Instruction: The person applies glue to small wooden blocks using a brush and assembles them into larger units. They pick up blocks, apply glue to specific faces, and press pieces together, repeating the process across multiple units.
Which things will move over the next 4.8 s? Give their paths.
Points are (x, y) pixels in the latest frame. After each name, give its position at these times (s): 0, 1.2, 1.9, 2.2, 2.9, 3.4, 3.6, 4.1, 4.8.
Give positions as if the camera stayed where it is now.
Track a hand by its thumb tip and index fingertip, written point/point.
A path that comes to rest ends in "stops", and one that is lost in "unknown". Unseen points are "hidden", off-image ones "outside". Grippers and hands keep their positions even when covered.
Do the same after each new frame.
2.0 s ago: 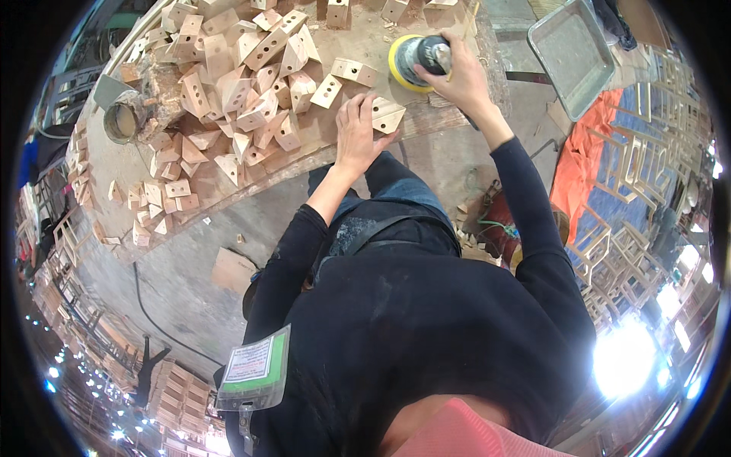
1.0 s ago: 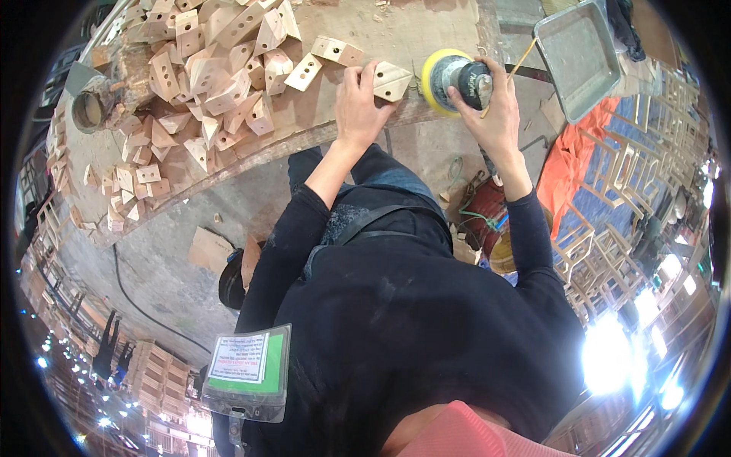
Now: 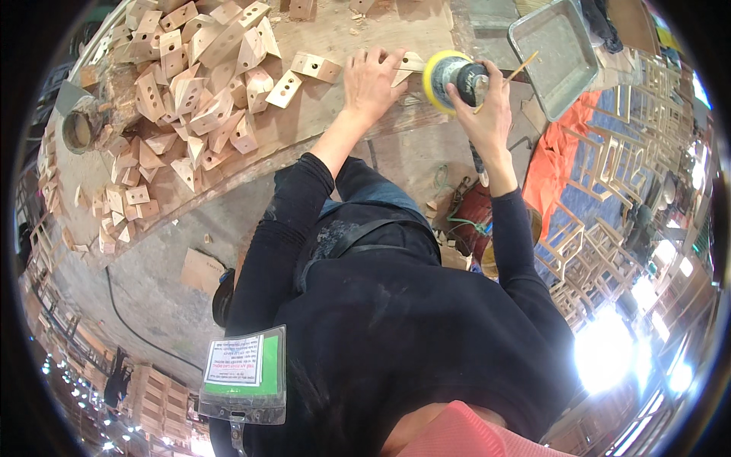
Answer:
yellow-pad orbital sander: (455, 81) (456, 79) (454, 76) (411, 45) (422, 47) stops
thin wooden glue brush: (516, 71) (515, 70) (518, 69) (482, 68) (321, 91) (168, 176) (119, 194) (93, 212) (88, 145)
pair of drilled wooden blocks: (405, 67) (408, 68) (400, 67) (348, 77) (264, 84) (111, 176) (91, 202) (75, 218) (77, 212)
left hand: (403, 82)/(406, 51) (403, 82)/(404, 54) (399, 87)/(395, 49) (361, 79)/(340, 56) (233, 90)/(242, 57) (106, 210)/(99, 162) (90, 224)/(85, 184) (71, 245)/(67, 203) (66, 238)/(76, 187)
right hand: (452, 88)/(485, 62) (453, 88)/(484, 61) (450, 82)/(485, 60) (413, 52)/(447, 23) (291, 124)/(286, 76) (131, 195)/(125, 133) (106, 220)/(94, 166) (88, 232)/(80, 189) (81, 146)/(88, 128)

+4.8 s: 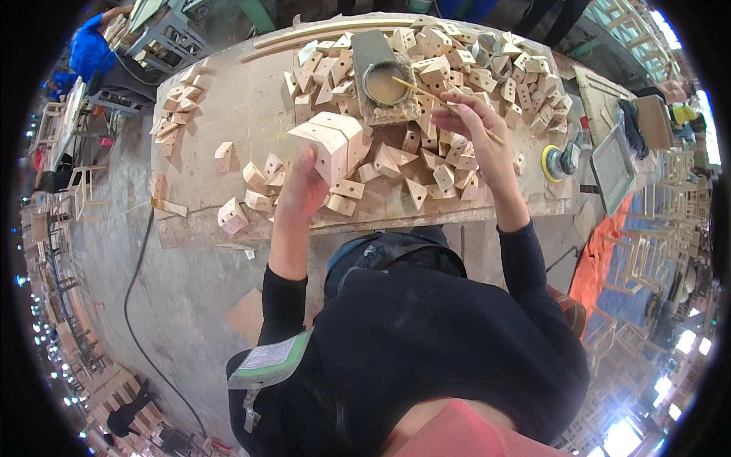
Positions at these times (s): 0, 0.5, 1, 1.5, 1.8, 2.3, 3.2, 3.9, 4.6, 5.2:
thin wooden glue brush: (448, 106) (441, 91) (432, 92) (439, 88) (431, 95) (440, 117) (441, 139) (439, 128) (432, 133) (388, 101)
pair of drilled wooden blocks: (329, 143) (323, 132) (326, 124) (343, 118) (349, 120) (348, 127) (347, 151) (327, 124) (302, 108) (291, 67)
left hand: (304, 150)/(325, 124) (304, 139)/(323, 118) (304, 129)/(322, 112) (310, 120)/(339, 104) (304, 123)/(352, 102) (297, 131)/(352, 103) (282, 144)/(357, 117) (366, 160)/(294, 95) (342, 135)/(253, 96) (311, 83)/(255, 62)
right hand: (463, 103)/(446, 95) (431, 89)/(433, 91) (445, 88)/(438, 89) (456, 85)/(450, 87) (450, 89)/(448, 93) (466, 112)/(470, 115) (474, 131)/(479, 131) (467, 134)/(480, 133) (449, 146)/(461, 147) (409, 106)/(419, 104)

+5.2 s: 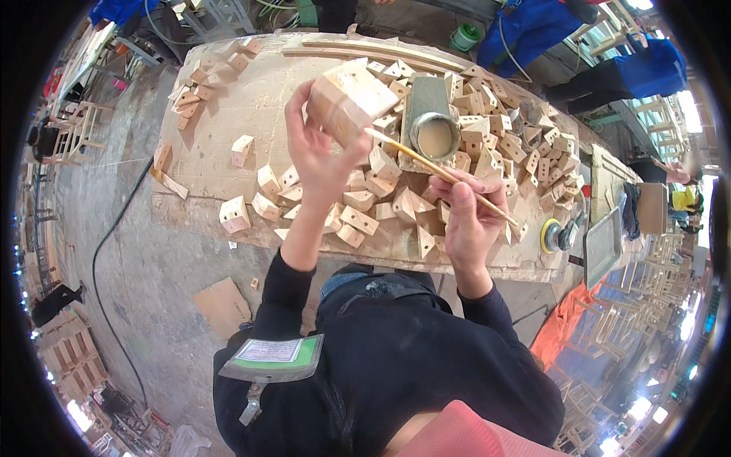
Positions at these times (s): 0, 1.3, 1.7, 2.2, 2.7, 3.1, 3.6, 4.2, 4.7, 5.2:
thin wooden glue brush: (443, 175) (503, 207) (598, 219) (580, 123) (594, 209) (583, 236) (576, 237) (575, 247) (580, 219) (575, 208)
triangular drilled wooden block: hidden hidden (526, 154) (509, 140) (545, 177) (550, 214) (543, 220) (555, 250) (528, 260) (519, 254)
triangular drilled wooden block: hidden hidden hidden (571, 143) (577, 207) (568, 226) (558, 231) (564, 251) (532, 251) (524, 248)
left hand: (367, 125)/(312, 80) (408, 95)/(417, 72) (527, 166)/(533, 146) (512, 150)/(513, 136) (546, 177)/(539, 172) (552, 213)/(544, 203) (542, 218)/(540, 212) (544, 259)/(574, 231) (525, 267)/(532, 241) (516, 263)/(523, 236)
right hand: (461, 186)/(471, 187) (508, 216)/(510, 207) (587, 218)/(587, 211) (565, 144)/(566, 129) (570, 217)/(583, 200) (565, 243)/(575, 220) (561, 241)/(567, 215) (570, 254)/(561, 233) (558, 248)/(567, 228) (551, 241)/(561, 223)

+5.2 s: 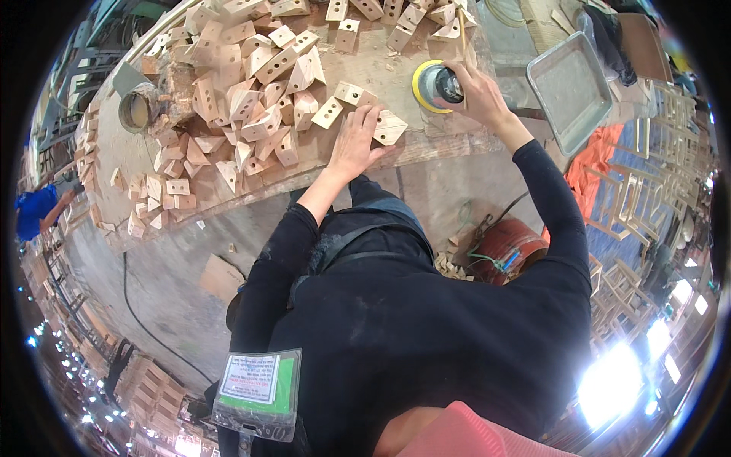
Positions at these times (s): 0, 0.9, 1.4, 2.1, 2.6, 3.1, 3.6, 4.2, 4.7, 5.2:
yellow-pad orbital sander: (439, 86) (435, 107) (411, 80) (399, 81) stops
thin wooden glue brush: (464, 37) (478, 66) (453, 68) (160, 180) (134, 193) (128, 191) (156, 115) (169, 98) (174, 90) (178, 91)
triangular drilled wooden block: (387, 134) (380, 137) (260, 165) (131, 177) (114, 191) (129, 206) (123, 182) (110, 183) (115, 173) (122, 168)
triangular drilled wooden block: (393, 122) (385, 125) (271, 154) (136, 166) (113, 182) (133, 195) (128, 172) (118, 175) (123, 164) (131, 158)
left hand: (392, 147)/(382, 107) (384, 150)/(373, 111) (267, 187)/(256, 137) (130, 197)/(137, 166) (117, 208)/(114, 177) (118, 221)/(134, 182) (112, 195)/(126, 162) (100, 197)/(110, 166) (102, 176)/(115, 146) (107, 177)/(121, 147)
right hand: (441, 98)/(446, 66) (432, 113)/(449, 82) (419, 86)/(437, 53) (142, 181)/(136, 152) (130, 204)/(113, 179) (125, 205)/(121, 173) (147, 120)/(154, 108) (163, 100)/(169, 95) (173, 88)/(177, 85) (174, 86)/(181, 88)

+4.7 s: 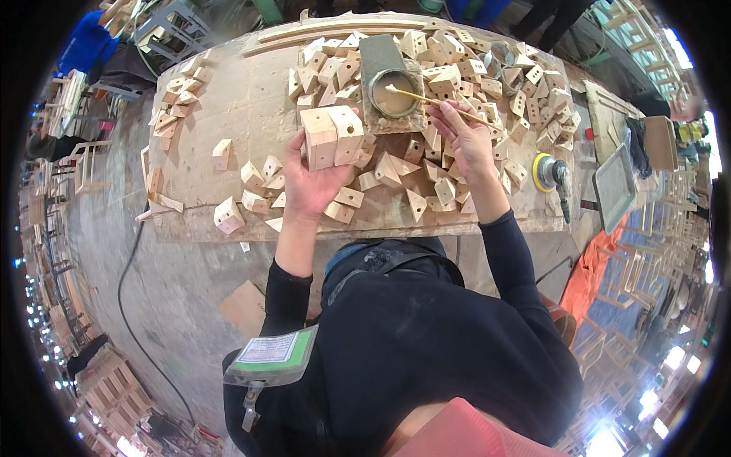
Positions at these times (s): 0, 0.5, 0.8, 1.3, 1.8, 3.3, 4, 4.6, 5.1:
thin wooden glue brush: (443, 106) (447, 110) (450, 107) (439, 121) (452, 143) (452, 156) (420, 196) (432, 151) (429, 121)
triangular drilled wooden block: (319, 137) (319, 138) (321, 137) (323, 154) (321, 151) (336, 173) (331, 164) (308, 163) (291, 75)
triangular drilled wooden block: (346, 134) (350, 134) (353, 132) (365, 147) (368, 145) (321, 125) (304, 122) (288, 122) (278, 73)
left hand: (297, 128)/(337, 107) (294, 134)/(331, 114) (298, 132)/(338, 112) (294, 151)/(359, 113) (286, 139)/(359, 114) (370, 177)/(299, 107) (368, 165)/(279, 114) (349, 171)/(253, 135) (307, 86)/(263, 66)
right hand: (449, 105)/(445, 104) (453, 104)/(446, 109) (463, 106)/(455, 106) (455, 120)/(453, 120) (470, 140)/(471, 139) (461, 164)/(473, 157) (423, 206)/(436, 199) (441, 163)/(454, 163) (439, 131)/(448, 130)

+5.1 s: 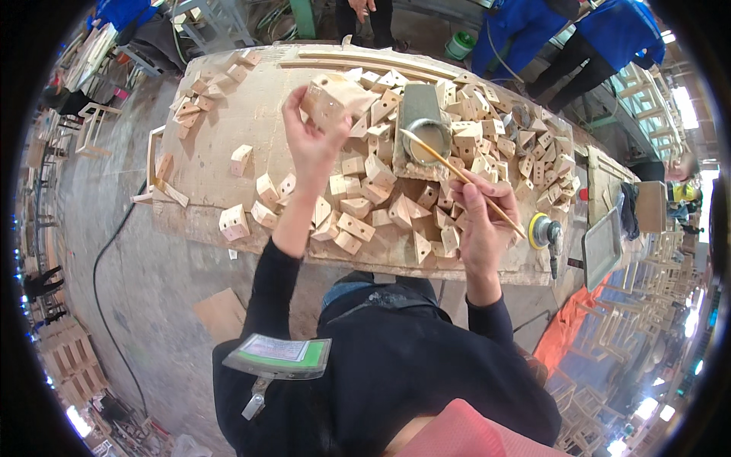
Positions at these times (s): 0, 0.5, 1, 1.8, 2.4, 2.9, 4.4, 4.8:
thin wooden glue brush: (463, 179) (478, 183) (468, 177) (483, 196) (476, 179) (531, 212) (474, 165) (500, 223)
triangular drilled wooden block: (347, 107) (345, 52) (325, 60) (328, 61) (326, 65) hidden hidden hidden
triangular drilled wooden block: (324, 98) (332, 50) (307, 61) (311, 60) (282, 64) (452, 182) (421, 216) (451, 212)
left hand: (351, 119)/(310, 86) (350, 63)/(325, 45) (331, 75)/(306, 55) (323, 55)/(305, 57) (276, 54)/(281, 55) (442, 188)/(433, 160) (408, 219)/(412, 211) (446, 220)/(444, 208)
right hand: (470, 191)/(478, 191) (476, 184)/(483, 185) (468, 187)/(466, 172) (483, 207)/(482, 197) (477, 183)/(473, 172) (522, 208)/(511, 194) (461, 197)/(465, 181) (477, 211)/(483, 192)

